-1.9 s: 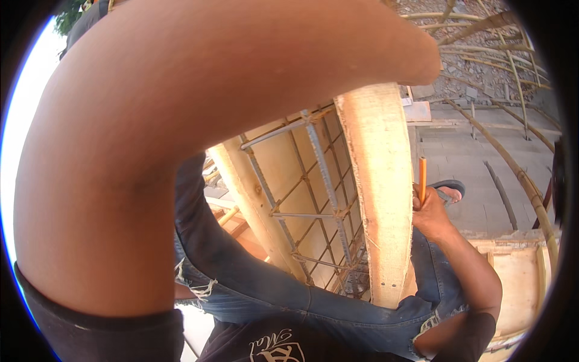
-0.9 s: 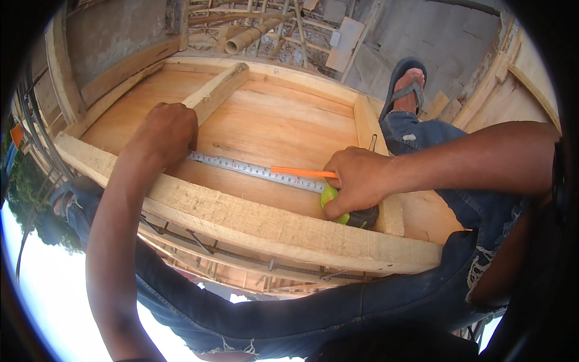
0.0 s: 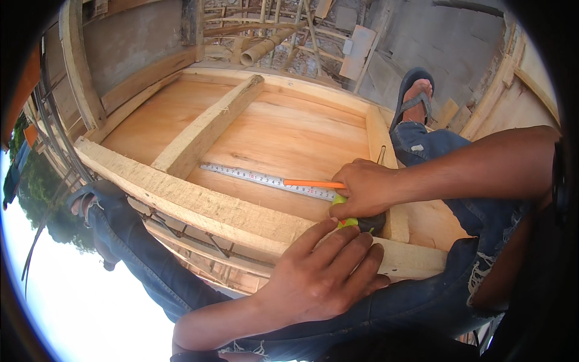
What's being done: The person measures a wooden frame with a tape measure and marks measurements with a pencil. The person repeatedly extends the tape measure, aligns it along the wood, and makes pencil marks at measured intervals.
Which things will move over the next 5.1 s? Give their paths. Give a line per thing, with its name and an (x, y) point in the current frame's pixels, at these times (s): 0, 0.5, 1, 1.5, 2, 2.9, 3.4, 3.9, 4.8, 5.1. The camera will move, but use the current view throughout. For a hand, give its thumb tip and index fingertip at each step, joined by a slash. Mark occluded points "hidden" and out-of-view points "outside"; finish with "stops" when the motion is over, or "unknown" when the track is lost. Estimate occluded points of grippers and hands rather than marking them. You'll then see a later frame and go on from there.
green and black tape measure: (355, 217) (344, 207) (344, 209) (349, 200) (349, 200) (339, 210) stops
orange carpenter pencil: (317, 184) (310, 186) (310, 182) (210, 111) (227, 123) (192, 144) (192, 143) (191, 143) (193, 143) (197, 137)
left hand: (371, 271)/(365, 238) (366, 264)/(359, 212) (358, 265)/(354, 216) (359, 267)/(353, 218) (357, 270)/(354, 216) (353, 270)/(352, 220) (354, 270)/(353, 219) (353, 268)/(355, 217) (356, 267)/(356, 211) (356, 268)/(355, 212)
right hand: (334, 215)/(348, 201) (326, 198)/(342, 193) (321, 197)/(344, 194) (203, 125)/(241, 119) (208, 142)/(213, 145) (192, 165)/(203, 163) (192, 165)/(199, 164) (194, 165)/(207, 163) (194, 163)/(200, 162) (195, 163)/(205, 161)

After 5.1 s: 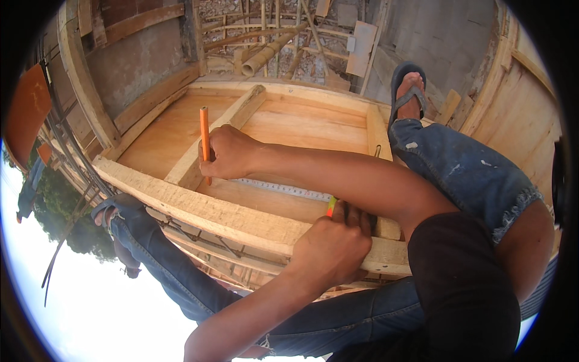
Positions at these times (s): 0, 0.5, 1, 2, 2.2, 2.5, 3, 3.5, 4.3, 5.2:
orange carpenter pencil: (206, 145) (214, 145) (249, 169) (318, 159) (322, 166) (326, 167) (328, 168) (328, 168) (325, 169) (210, 140)
left hand: (357, 266)/(356, 212) (358, 267)/(356, 214) (358, 266)/(356, 214) (361, 266)/(355, 217) (361, 261)/(356, 216) (362, 253)/(356, 215) (361, 251)/(355, 215) (361, 252)/(356, 215) (359, 245)/(355, 215) (361, 259)/(356, 215)
right hand: (206, 169)/(215, 167) (220, 174)/(227, 169) (267, 191)/(269, 183) (307, 187)/(307, 185) (315, 192)/(315, 188) (317, 194)/(321, 190) (315, 192)/(316, 189) (314, 193)/(319, 189) (315, 195)/(321, 190) (212, 168)/(219, 166)

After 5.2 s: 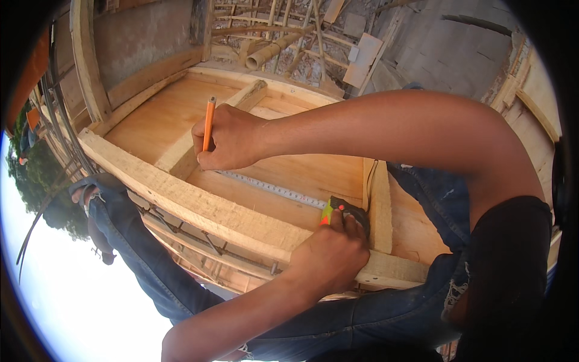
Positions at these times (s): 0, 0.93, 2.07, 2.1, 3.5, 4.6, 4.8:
green and black tape measure: (342, 210) (341, 210) (346, 191) (347, 188) (363, 125) (283, 108) (276, 106)
orange carpenter pencil: (208, 129) (327, 155) (339, 167) (340, 163) (351, 116) (284, 104) (279, 103)
left hand: (347, 267)/(347, 224) (350, 257)/(347, 226) (350, 268)/(351, 232) (350, 268)/(351, 233) (350, 239)/(344, 206) (194, 164)/(195, 159) (192, 161)/(196, 156)
right hand: (206, 160)/(213, 158) (295, 171)/(308, 172) (328, 175)/(331, 170) (329, 171)/(332, 165) (354, 138)/(341, 127) (290, 119)/(271, 105) (283, 116)/(264, 100)

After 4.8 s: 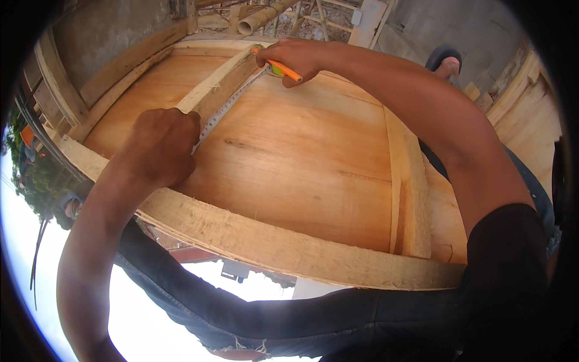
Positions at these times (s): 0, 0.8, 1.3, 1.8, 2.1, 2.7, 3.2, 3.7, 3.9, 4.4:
green and black tape measure: (278, 70) (258, 70) (268, 52) (271, 60) stops
orange carpenter pencil: (281, 68) (263, 65) (272, 66) (261, 75) (247, 70) (237, 69) (237, 75) (237, 77) (239, 75) (243, 76)
left hand: (178, 151)/(183, 144) (175, 163)/(174, 162) (171, 156)/(184, 151) (174, 153)/(181, 155) stops
right hand: (287, 82)/(262, 65) (264, 80)/(251, 59) (245, 75)/(245, 80) (231, 98)/(234, 98) (224, 98)/(229, 99) (221, 102)/(230, 104) (223, 106)/(229, 105) stops

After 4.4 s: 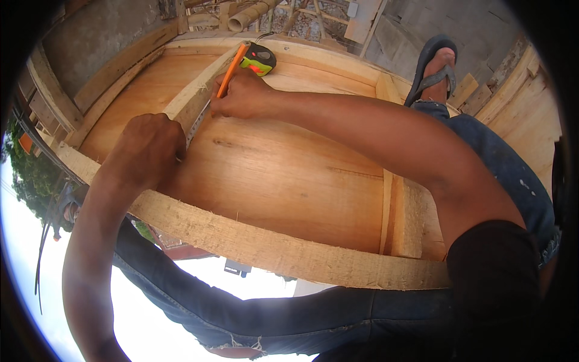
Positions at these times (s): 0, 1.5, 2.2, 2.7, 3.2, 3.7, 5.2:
green and black tape measure: (258, 60) (256, 61) (358, 82) (309, 66) (343, 74) (325, 70) (330, 71)
orange carpenter pencil: (230, 75) (260, 15) (382, 92) (345, 104) (338, 85) (326, 90) (331, 90)
left hand: (167, 157)/(172, 157) (192, 160)/(201, 160) (283, 191)/(296, 190) (281, 190)/(292, 188) stops
right hand: (213, 109)/(220, 105) (243, 23)/(253, 29) (357, 133)/(366, 128) (334, 150)/(341, 146) (318, 124)/(326, 121) (310, 126)/(312, 127) (312, 124)/(313, 123)

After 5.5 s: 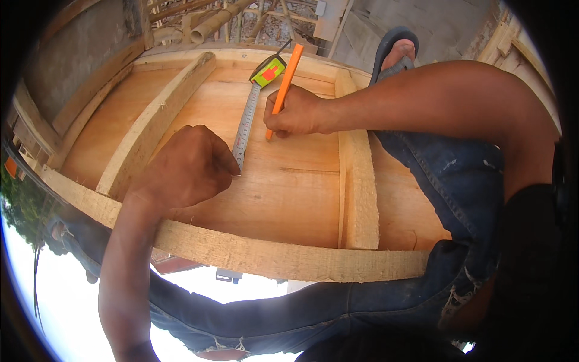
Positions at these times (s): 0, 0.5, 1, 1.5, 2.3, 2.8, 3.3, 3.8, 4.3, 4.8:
green and black tape measure: (269, 71) (249, 67) (256, 68) (220, 53) (225, 57) (211, 62) (225, 64) (193, 48) (134, 78) (174, 56)
orange carpenter pencil: (284, 91) (283, 91) (280, 93) (284, 92) (288, 95) (287, 94) (284, 92) (288, 89) (195, 74) (218, 111)
left hand: (217, 176)/(229, 172) (206, 179)/(214, 175) (202, 165)/(205, 162) (179, 216)/(165, 221) (166, 212)/(155, 232) (165, 209)/(155, 229) (165, 210)/(155, 227) (98, 202)/(95, 207) (106, 192)/(100, 199) (101, 189)/(97, 198)
right hand: (269, 127)/(273, 126) (269, 127)/(274, 125) (268, 129)/(272, 128) (270, 128)/(275, 127) (271, 129)/(277, 129) (270, 129)/(276, 128) (268, 127)/(275, 127) (272, 125)/(276, 125) (180, 124)/(183, 124) (211, 161)/(217, 155)

